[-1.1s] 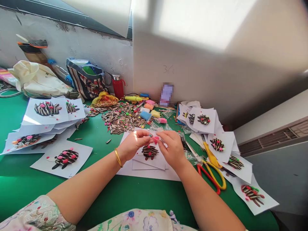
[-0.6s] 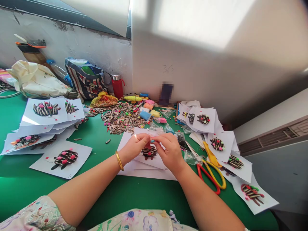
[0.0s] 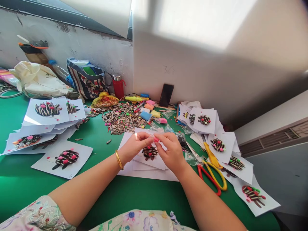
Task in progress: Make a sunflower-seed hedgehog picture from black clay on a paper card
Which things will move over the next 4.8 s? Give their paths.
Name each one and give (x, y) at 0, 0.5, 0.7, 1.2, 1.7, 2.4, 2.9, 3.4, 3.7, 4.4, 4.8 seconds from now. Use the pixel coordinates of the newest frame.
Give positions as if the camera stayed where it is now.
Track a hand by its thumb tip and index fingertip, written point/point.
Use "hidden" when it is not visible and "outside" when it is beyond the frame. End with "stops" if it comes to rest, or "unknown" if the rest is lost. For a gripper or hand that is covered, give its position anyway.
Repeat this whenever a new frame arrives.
left hand: (154, 139)/(153, 143) (155, 140)/(156, 148) (156, 142)/(155, 145) (156, 141)/(156, 144) (155, 139)/(155, 145) (156, 141)/(154, 146) (153, 138)/(152, 145) (155, 142)/(153, 142) (156, 143)/(155, 143) (155, 142)/(154, 149) (150, 139)/(151, 142)
right hand: (157, 143)/(154, 135) (155, 144)/(153, 141) (155, 145)/(153, 142) (155, 144)/(154, 141) (155, 144)/(152, 140) (154, 146)/(151, 142) (155, 144)/(153, 138) (158, 144)/(153, 137) (157, 144)/(152, 138) (155, 146)/(153, 145) (160, 147)/(158, 147)

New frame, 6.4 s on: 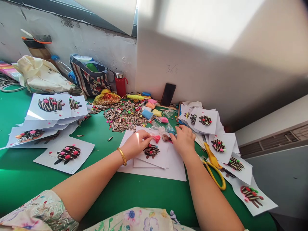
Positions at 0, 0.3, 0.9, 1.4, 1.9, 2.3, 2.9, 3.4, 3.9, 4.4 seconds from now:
blue clay in plastic wrap: (171, 132) (171, 128) (158, 135) (158, 139) (160, 138) (159, 137) (159, 134) (158, 137) (173, 128) hidden
left hand: (153, 138)/(153, 141) (152, 135)/(153, 136) (151, 136)/(154, 131) (153, 140)/(155, 137) (153, 139)/(158, 137) (152, 137)/(154, 137) (150, 133)/(151, 132) (150, 137)/(153, 138) (151, 130)/(149, 129) (153, 132)/(152, 134)
right hand: (172, 133)/(174, 129) (172, 132)/(171, 125) (158, 141)/(159, 135) (157, 143)/(158, 140) (156, 144)/(155, 139) (158, 142)/(156, 138) (160, 139)/(158, 135) (158, 141)/(157, 137) (174, 131)/(174, 125) (166, 135)/(165, 128)

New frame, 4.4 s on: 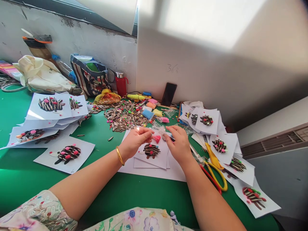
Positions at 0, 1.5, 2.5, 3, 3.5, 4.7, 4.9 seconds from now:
left hand: (154, 133)/(153, 134) (158, 140)/(156, 144) (157, 137)/(154, 141) (152, 130)/(153, 138) (149, 128)/(151, 135) (152, 132)/(153, 138) (155, 134)/(155, 140)
right hand: (167, 135)/(165, 128) (157, 144)/(154, 137) (162, 141)/(156, 135) (169, 115)/(166, 103) (174, 106)/(170, 97) (161, 141)/(156, 132) (159, 142)/(154, 135)

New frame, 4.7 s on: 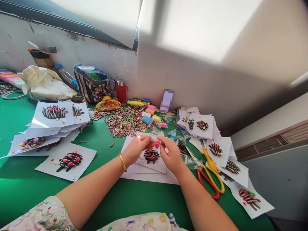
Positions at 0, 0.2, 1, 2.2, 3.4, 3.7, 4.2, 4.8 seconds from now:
small bit of blue clay: hidden (155, 142) (163, 150) (158, 153) (158, 153) stops
left hand: (153, 138)/(154, 143) (155, 139)/(155, 145) (153, 137)/(153, 145) (152, 138)/(152, 145) (145, 143)/(146, 140) (145, 146)/(144, 145) (145, 147)/(143, 148) (145, 145)/(143, 144)
right hand: (162, 146)/(157, 138) (160, 148)/(154, 141) (165, 152)/(164, 151) (162, 156)/(161, 157) (168, 148)/(167, 151) (165, 152)/(167, 151) (167, 149)/(165, 148) (165, 147)/(165, 149)

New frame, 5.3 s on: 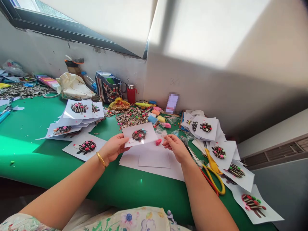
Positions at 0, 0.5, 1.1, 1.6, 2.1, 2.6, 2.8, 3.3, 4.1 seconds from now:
hedgehog card with colourful dots: (140, 135) (103, 129) stops
black pen: hidden hidden hidden hidden (174, 143) (177, 137) (167, 139) (167, 138) (171, 134)
red clay in plastic wrap: (158, 141) (157, 140) (158, 141) (154, 136) (154, 132) stops
blank white card: (154, 156) (154, 156) (154, 156) (157, 155) (153, 154) (153, 149) (152, 147) (154, 145) (155, 147)
left hand: (132, 139)/(130, 137) (105, 136)/(106, 130) (105, 133)/(108, 128) (152, 159)/(155, 154) (155, 156)/(156, 148) (152, 149)/(152, 139) (152, 147)/(152, 138) (158, 161)/(161, 159) (149, 150)/(153, 145)
right hand: (166, 136)/(165, 139) (165, 137)/(163, 138) (163, 144)/(160, 145) (161, 146)/(158, 137) (181, 145)/(178, 145) (178, 141)/(178, 141) (171, 144)/(170, 144) (169, 143)/(168, 142) (168, 133)/(166, 137)

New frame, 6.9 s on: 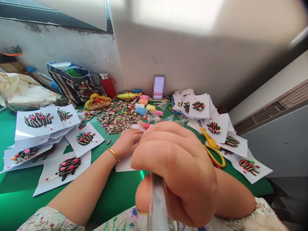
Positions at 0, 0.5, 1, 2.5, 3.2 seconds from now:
black pen: hidden hidden (164, 119) (157, 145) (157, 145)

